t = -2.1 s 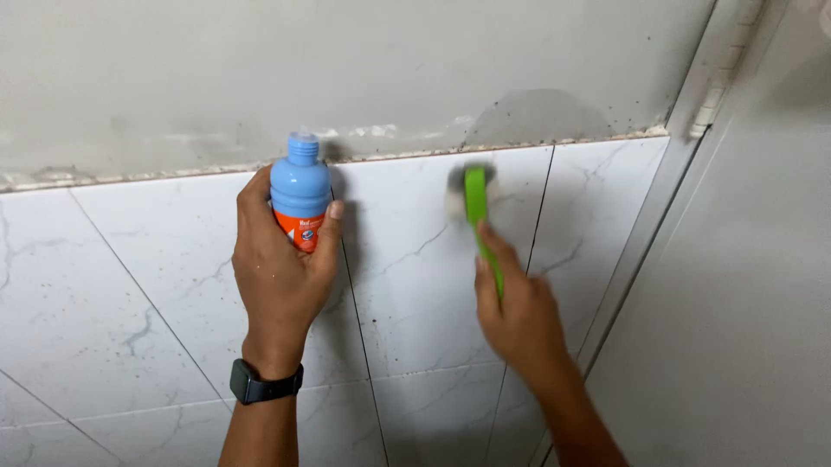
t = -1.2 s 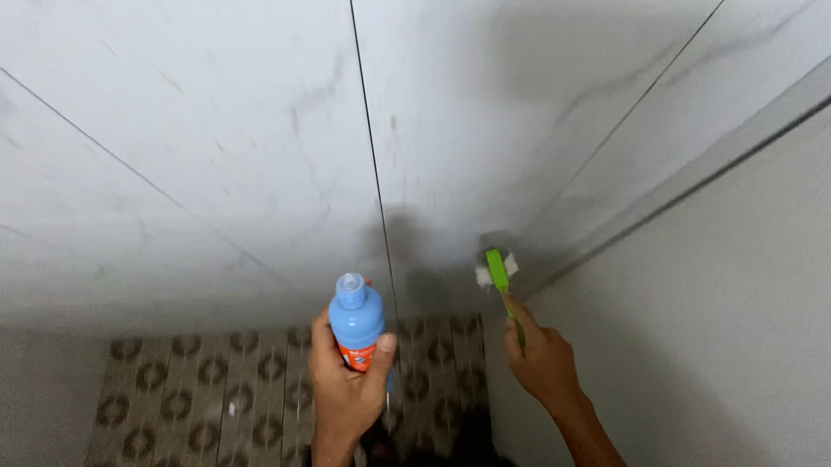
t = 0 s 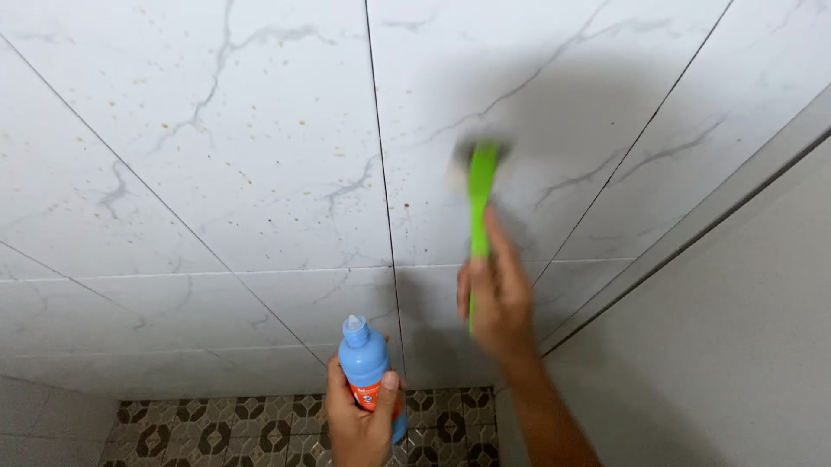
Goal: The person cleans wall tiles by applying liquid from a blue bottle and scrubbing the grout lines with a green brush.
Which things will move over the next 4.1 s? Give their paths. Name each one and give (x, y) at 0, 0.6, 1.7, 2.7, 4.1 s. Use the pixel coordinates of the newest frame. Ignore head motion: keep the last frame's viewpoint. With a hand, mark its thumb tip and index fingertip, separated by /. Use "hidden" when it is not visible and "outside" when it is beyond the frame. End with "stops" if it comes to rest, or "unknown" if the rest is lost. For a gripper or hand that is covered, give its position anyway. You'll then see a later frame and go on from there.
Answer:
blue cleaner bottle with orange label: (370, 384) (387, 386) (434, 376) (460, 375) (460, 370)
green scrub brush: (479, 208) (546, 211) (548, 272) (581, 219) (540, 297)
left hand: (391, 369)/(372, 344) (405, 371)/(384, 348) (453, 358)/(428, 338) (477, 356)/(452, 334) (475, 348)/(458, 334)
right hand: (478, 257)/(483, 214) (543, 262)/(552, 222) (547, 312)/(554, 283) (580, 264)/(589, 225) (543, 331)/(527, 320)

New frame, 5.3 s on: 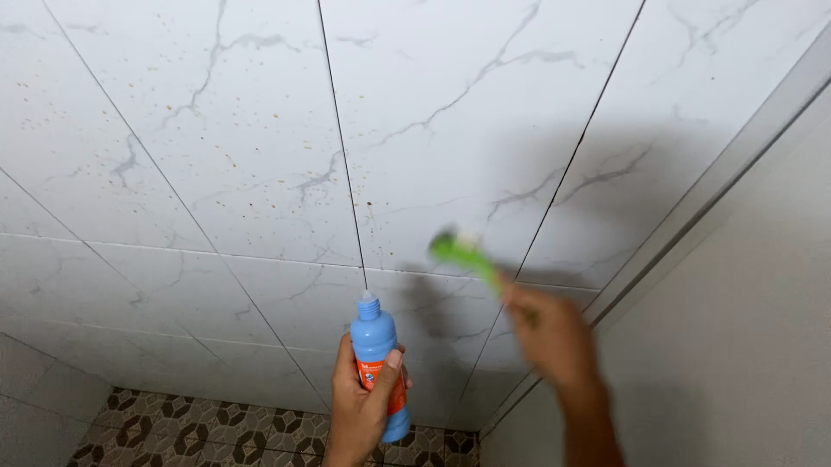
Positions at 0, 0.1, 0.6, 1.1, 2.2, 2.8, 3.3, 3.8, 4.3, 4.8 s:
green scrub brush: (483, 269) (468, 293) (474, 284) (467, 280) (462, 286) (497, 262) (503, 294) (503, 308) (507, 282) (525, 242)
right hand: (508, 302)/(507, 302) (496, 323)/(494, 316) (495, 319)/(490, 300) (487, 311)/(483, 289) (484, 318)/(481, 308) (519, 297)/(519, 286) (522, 330)/(522, 308) (507, 339)/(516, 319) (509, 316)/(519, 295) (521, 283)/(531, 256)

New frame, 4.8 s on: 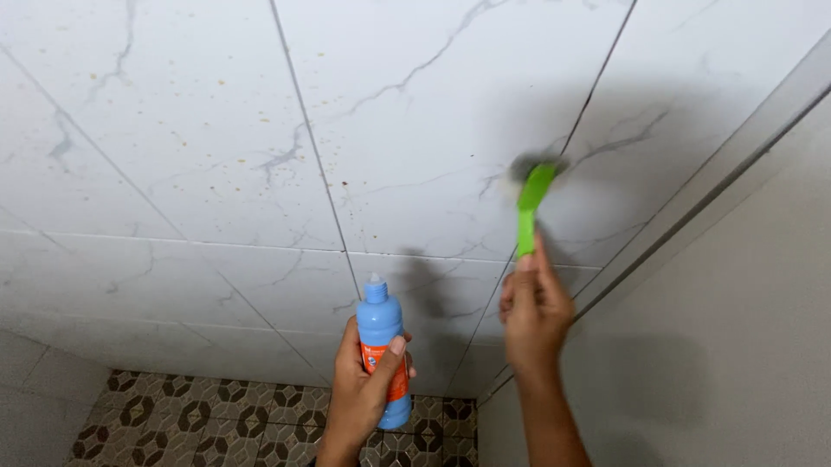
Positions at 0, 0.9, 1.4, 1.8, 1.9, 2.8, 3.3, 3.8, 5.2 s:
blue cleaner bottle with orange label: (383, 354) (393, 350) (384, 355) (382, 356) (382, 357) (400, 362) (407, 362) (401, 355) (389, 366)
green scrub brush: (527, 217) (482, 305) (492, 234) (511, 217) (520, 201) (492, 274) (531, 217) (513, 266) (508, 224)
left hand: (400, 338)/(394, 328) (408, 334)/(403, 326) (399, 337)/(395, 328) (398, 340)/(393, 331) (399, 341)/(393, 333) (419, 349)/(411, 334) (425, 345)/(417, 331) (418, 337)/(412, 329) (405, 346)/(396, 329)
right hand: (523, 261)/(532, 232) (471, 343)/(489, 314) (479, 284)/(497, 252) (492, 276)/(507, 245) (501, 262)/(515, 228) (482, 319)/(493, 294) (521, 272)/(532, 239) (505, 312)/(516, 286) (492, 276)/(509, 244)

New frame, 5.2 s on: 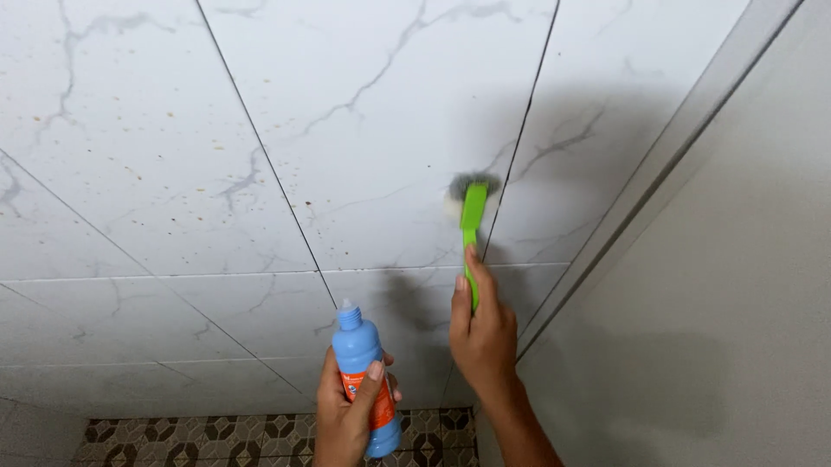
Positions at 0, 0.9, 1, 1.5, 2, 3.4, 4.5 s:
blue cleaner bottle with orange label: (365, 383) (346, 394) (343, 396) (343, 395) (357, 390) (352, 377) (238, 265)
green scrub brush: (470, 231) (443, 287) (438, 299) (444, 281) (476, 232) (487, 264) (528, 59)
left hand: (379, 361)/(371, 344) (359, 373)/(349, 350) (354, 374)/(347, 353) (356, 371)/(349, 352) (370, 369)/(362, 351) (360, 355)/(361, 337) (269, 275)/(253, 190)
right hand: (459, 283)/(472, 250) (435, 329)/(445, 300) (432, 339)/(442, 309) (436, 325)/(447, 296) (463, 280)/(477, 246) (477, 306)/(489, 277) (500, 161)/(525, 88)

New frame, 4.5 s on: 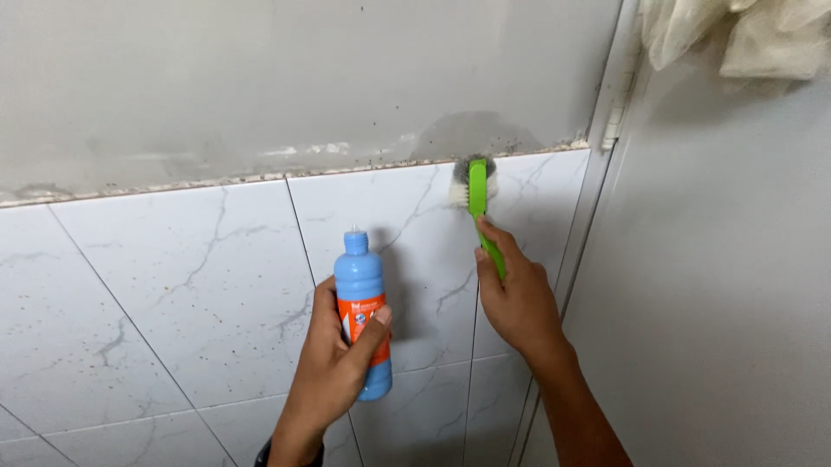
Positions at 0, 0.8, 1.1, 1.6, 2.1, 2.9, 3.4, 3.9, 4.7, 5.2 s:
blue cleaner bottle with orange label: (364, 315) (345, 150) (283, 176) (188, 223) (162, 233) (141, 225) (151, 221) (138, 223) (138, 228) (143, 229)
green scrub brush: (479, 210) (447, 209) (471, 192) (299, 232) (316, 280) (274, 212) (305, 291) (301, 299) (300, 275) (305, 291)
left hand: (386, 312)/(364, 281) (341, 189)/(324, 150) (271, 219)/(264, 186) (219, 222)/(172, 202) (194, 232)/(155, 189) (176, 220)/(140, 209) (186, 217)/(147, 201) (173, 215)/(133, 201) (178, 224)/(137, 209) (179, 223)/(117, 172)
right hand: (477, 253)/(480, 222) (452, 263)/(455, 221) (471, 243)/(475, 198) (308, 286)/(308, 245) (314, 329)/(324, 289) (274, 264)/(283, 223) (304, 335)/(317, 297) (300, 349)/(311, 308) (297, 326)/(307, 282) (303, 333)/(310, 291)

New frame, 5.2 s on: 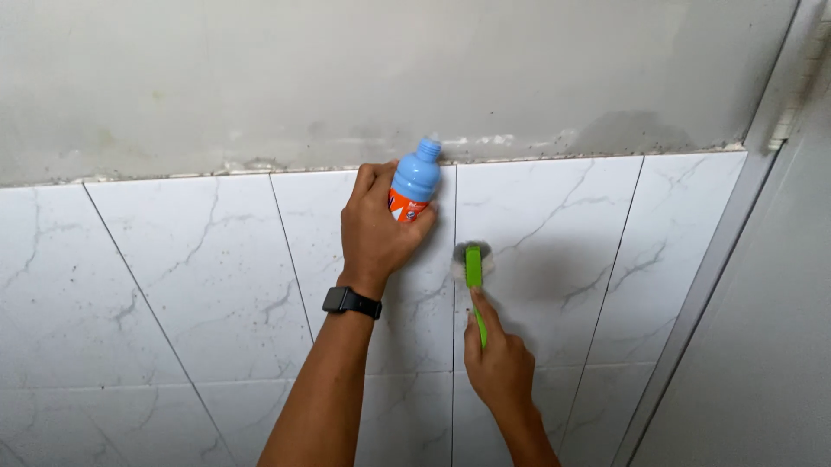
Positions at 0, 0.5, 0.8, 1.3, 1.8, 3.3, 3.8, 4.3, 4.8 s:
blue cleaner bottle with orange label: (406, 206) (412, 211) (410, 210) (406, 206) (406, 208) (407, 217) (416, 218) (406, 248) (394, 276)
green scrub brush: (475, 285) (481, 258) (478, 245) (478, 280) (470, 265) (457, 316) (466, 323) (485, 278) (502, 314)
left hand: (430, 205)/(404, 167) (438, 206)/(414, 185) (435, 206)/(411, 191) (430, 203)/(407, 194) (427, 205)/(401, 193) (420, 216)/(395, 189) (432, 217)/(407, 186) (397, 253)/(407, 221) (406, 286)/(405, 281)
right hand: (470, 320)/(477, 287) (479, 301)/(485, 268) (476, 283)/(483, 251) (476, 317)/(483, 283) (462, 301)/(471, 270) (460, 288)/(465, 256) (471, 360)/(471, 326) (484, 313)/(492, 283) (496, 349)/(506, 322)

